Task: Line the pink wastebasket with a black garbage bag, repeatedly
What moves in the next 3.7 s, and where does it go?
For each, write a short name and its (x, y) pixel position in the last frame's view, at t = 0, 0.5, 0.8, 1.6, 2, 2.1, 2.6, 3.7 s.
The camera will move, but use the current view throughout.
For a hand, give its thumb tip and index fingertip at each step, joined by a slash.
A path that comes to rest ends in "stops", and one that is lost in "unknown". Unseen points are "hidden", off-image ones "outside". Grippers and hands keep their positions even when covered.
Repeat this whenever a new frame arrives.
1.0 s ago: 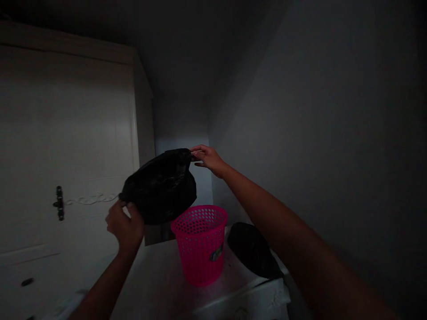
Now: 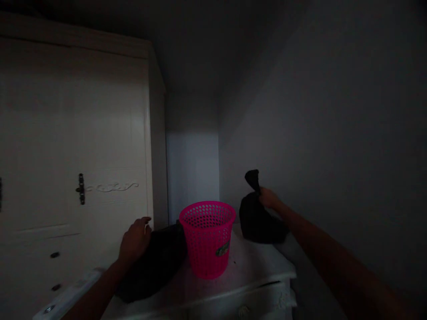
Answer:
black garbage bag: (260, 219) (234, 179) (213, 200) (207, 220) (204, 216) (205, 216) (204, 216) (204, 209)
left hand: (149, 226)/(151, 221) (201, 224)/(199, 233) (201, 223)/(200, 231) (197, 211)/(200, 207) (193, 210)/(200, 206) (199, 209)/(202, 206) (194, 208)/(197, 205) (184, 203)/(186, 202)
right hand: (259, 197)/(255, 193) (240, 161)/(243, 156) (214, 181)/(214, 176) (211, 214)/(214, 211) (207, 219)/(212, 219) (208, 216)/(211, 216) (207, 216)/(208, 211) (221, 205)/(218, 206)

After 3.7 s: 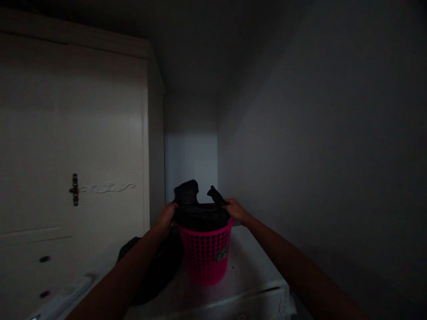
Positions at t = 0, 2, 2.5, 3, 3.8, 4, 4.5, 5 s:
black garbage bag: (202, 213) (205, 234) (206, 236) (206, 255) (209, 256) stops
left hand: (180, 206)/(183, 205) (182, 228)/(182, 226) (184, 234)/(186, 232) (168, 260)/(179, 250) (178, 277)/(184, 269) (177, 276)/(181, 268) stops
right hand: (219, 208)/(216, 209) (224, 222)/(220, 223) unknown

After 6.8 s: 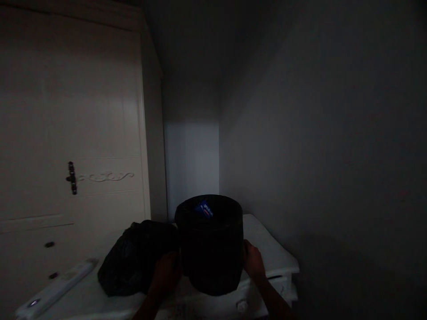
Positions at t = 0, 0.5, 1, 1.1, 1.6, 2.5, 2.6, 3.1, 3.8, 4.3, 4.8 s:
left hand: (178, 261)/(180, 256) (178, 261)/(180, 256) (178, 261)/(181, 256) (178, 261)/(181, 255) (177, 261)/(180, 256) (178, 260)/(180, 255) (178, 260)/(180, 255) (178, 261)/(180, 256) (177, 261)/(181, 255) (176, 262)/(180, 254) (182, 257)/(185, 246)

